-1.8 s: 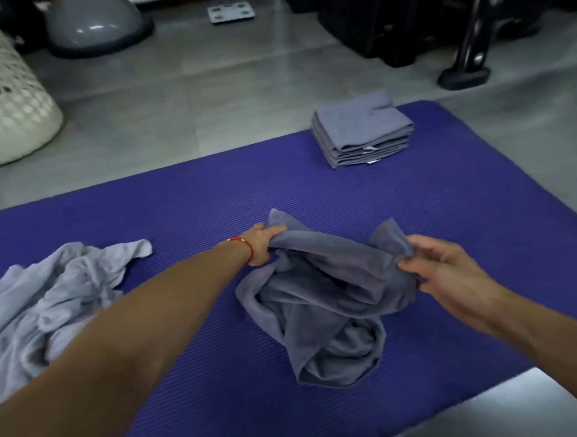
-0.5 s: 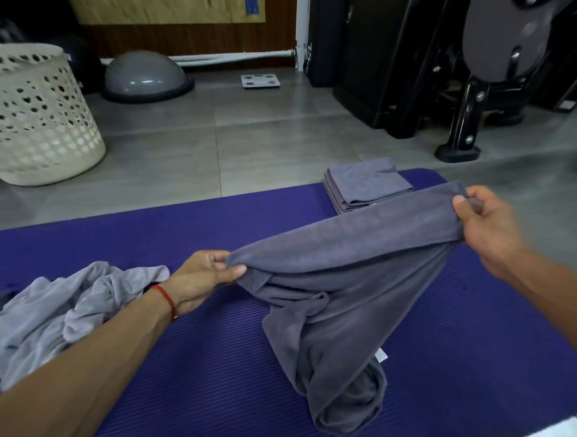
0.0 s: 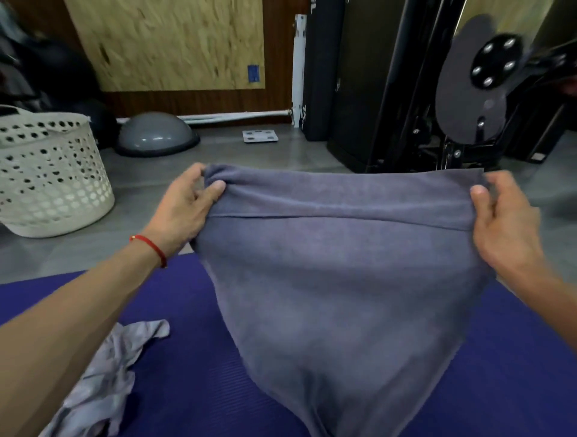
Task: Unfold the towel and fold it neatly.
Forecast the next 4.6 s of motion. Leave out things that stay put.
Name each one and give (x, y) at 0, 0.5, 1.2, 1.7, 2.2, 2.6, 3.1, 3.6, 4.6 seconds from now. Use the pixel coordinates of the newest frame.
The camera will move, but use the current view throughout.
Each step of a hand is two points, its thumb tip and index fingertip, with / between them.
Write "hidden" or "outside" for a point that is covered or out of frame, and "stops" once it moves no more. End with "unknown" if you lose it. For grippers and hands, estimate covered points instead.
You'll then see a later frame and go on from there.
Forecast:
dark gray towel with white logo: (347, 302) (363, 375) (434, 376) (427, 356) (408, 366) (401, 370) (400, 366) (390, 374) (314, 417)
left hand: (223, 179)/(223, 179) (292, 264)/(293, 271) (459, 286)/(465, 268) (313, 433)/(313, 382) (255, 348)/(254, 336) (312, 430)/(313, 422) (301, 428)/(295, 430) outside outside
right hand: (479, 185)/(474, 186) (499, 358)/(493, 351) outside outside/(372, 416) outside (318, 433)/(297, 392) (354, 365)/(357, 361) (279, 378)/(257, 348) (210, 316)/(211, 323)

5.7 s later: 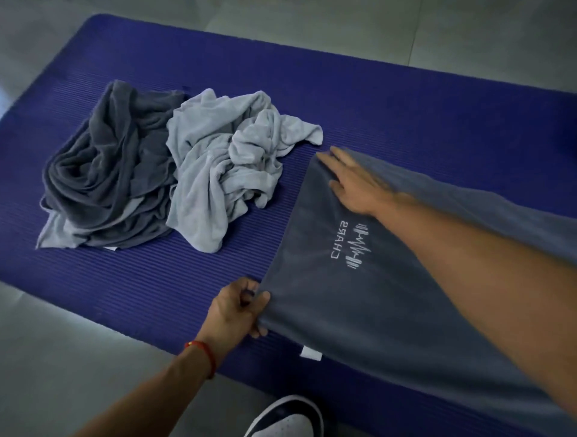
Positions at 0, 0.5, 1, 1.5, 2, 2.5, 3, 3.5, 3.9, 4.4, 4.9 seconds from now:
dark gray towel with white logo: (419, 293) (478, 292) (497, 300) (504, 313) (509, 322) (552, 320) (572, 350) outside outside outside outside
left hand: (268, 294)/(263, 297) (259, 299)/(258, 280) (409, 389)/(427, 390) (433, 417)/(421, 409) outside outside outside outside outside outside outside
right hand: (332, 181)/(322, 152) (362, 366)/(343, 327) outside outside outside outside outside outside outside outside outside

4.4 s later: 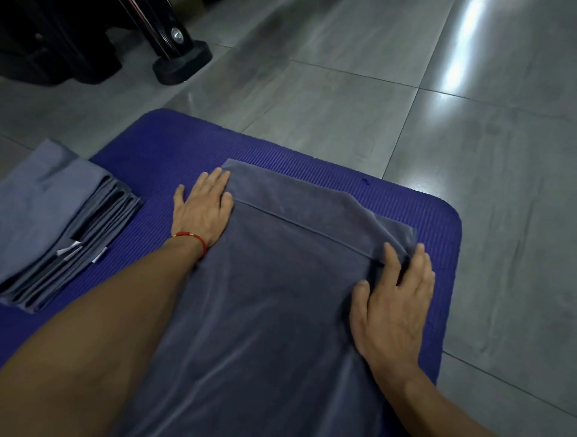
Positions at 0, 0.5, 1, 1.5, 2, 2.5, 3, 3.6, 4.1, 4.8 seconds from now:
dark gray towel with white logo: (270, 324) (281, 323) (290, 318) (279, 345) (219, 419) outside outside outside outside outside
left hand: (226, 193)/(223, 172) (259, 202)/(252, 175) (260, 203)/(252, 175) (243, 218)/(247, 193) (44, 425)/(44, 395) outside outside outside outside outside
right hand: (368, 283)/(390, 252) (375, 272)/(401, 247) (408, 217)/(428, 209) (340, 254)/(359, 214) outside outside outside unknown

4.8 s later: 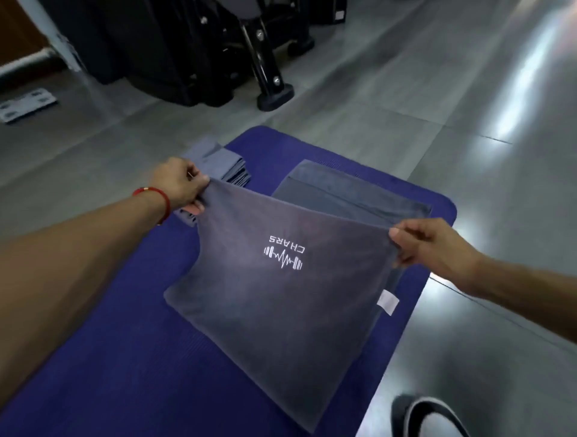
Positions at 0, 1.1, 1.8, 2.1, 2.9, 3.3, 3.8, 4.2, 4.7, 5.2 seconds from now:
dark gray towel with white logo: (293, 288) (335, 231) (325, 239) (296, 226) outside outside (93, 366) (159, 395) (186, 411) (202, 390)
left hand: (205, 177)/(200, 187) (306, 161)/(303, 162) (281, 156)/(284, 155) (162, 161)/(163, 156) outside outside outside outside outside (30, 389)/(32, 398)
right hand: (391, 233)/(389, 247) (424, 207)/(423, 210) (421, 195)/(422, 209) (364, 129)/(370, 129) (40, 46)/(73, 75) outside/(22, 82) (213, 261)/(221, 266) (313, 360)/(316, 352) (223, 320)/(236, 312) (175, 253)/(185, 254)

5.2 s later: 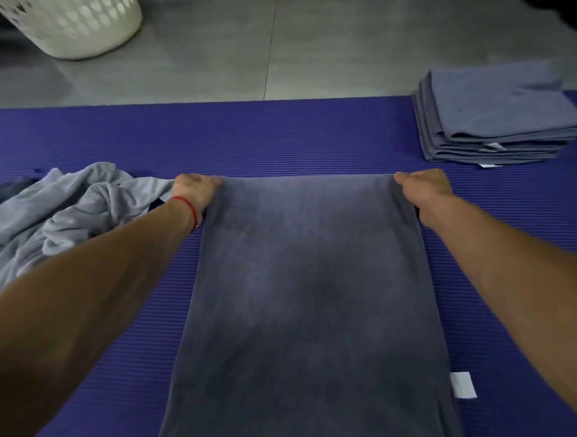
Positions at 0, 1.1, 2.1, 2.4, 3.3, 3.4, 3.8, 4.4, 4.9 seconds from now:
dark gray towel with white logo: (311, 306) (308, 307) (304, 304) (301, 309) (301, 308) (301, 332) (301, 362) (311, 316) (310, 321)
left hand: (223, 178)/(220, 185) (259, 409)/(268, 354) outside/(258, 427) outside (154, 340)/(160, 343) (152, 365)/(158, 367) (144, 353)/(148, 356) (190, 256)/(187, 264) (185, 330)/(178, 324)
right hand: (393, 172)/(397, 181) (365, 375)/(359, 325) outside/(337, 435) outside (456, 355)/(443, 358) (463, 383)/(452, 381) (468, 353)/(457, 360) (428, 257)/(433, 280) (435, 323)/(448, 319)

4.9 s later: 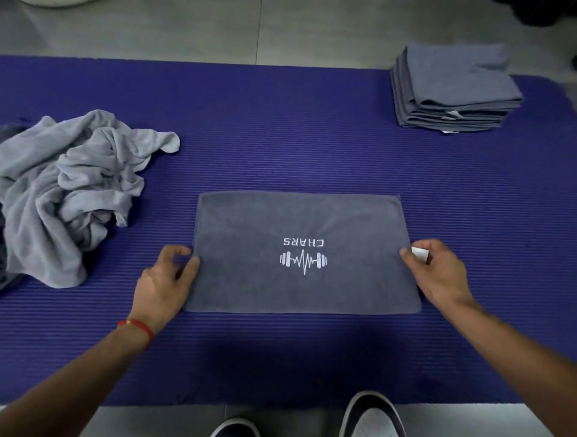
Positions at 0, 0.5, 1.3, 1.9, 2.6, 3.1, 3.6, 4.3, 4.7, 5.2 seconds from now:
dark gray towel with white logo: (303, 252) (302, 252) (299, 252) (264, 250) (249, 254) (246, 256) (286, 195) outside outside (458, 79)
left hand: (195, 259)/(188, 256) (291, 279)/(300, 245) (294, 282)/(302, 247) (286, 207)/(296, 221) (205, 236)/(190, 233) (239, 224)/(216, 174) (315, 147)/(310, 147) outside (384, 33)/(374, 26) (345, 104)/(344, 94)
right hand: (402, 249)/(412, 248) (393, 257)/(416, 249) (384, 261)/(393, 253) (282, 230)/(284, 217) (286, 264)/(277, 237) (264, 214)/(271, 198) (341, 247)/(336, 231) outside outside (502, 60)/(501, 62)

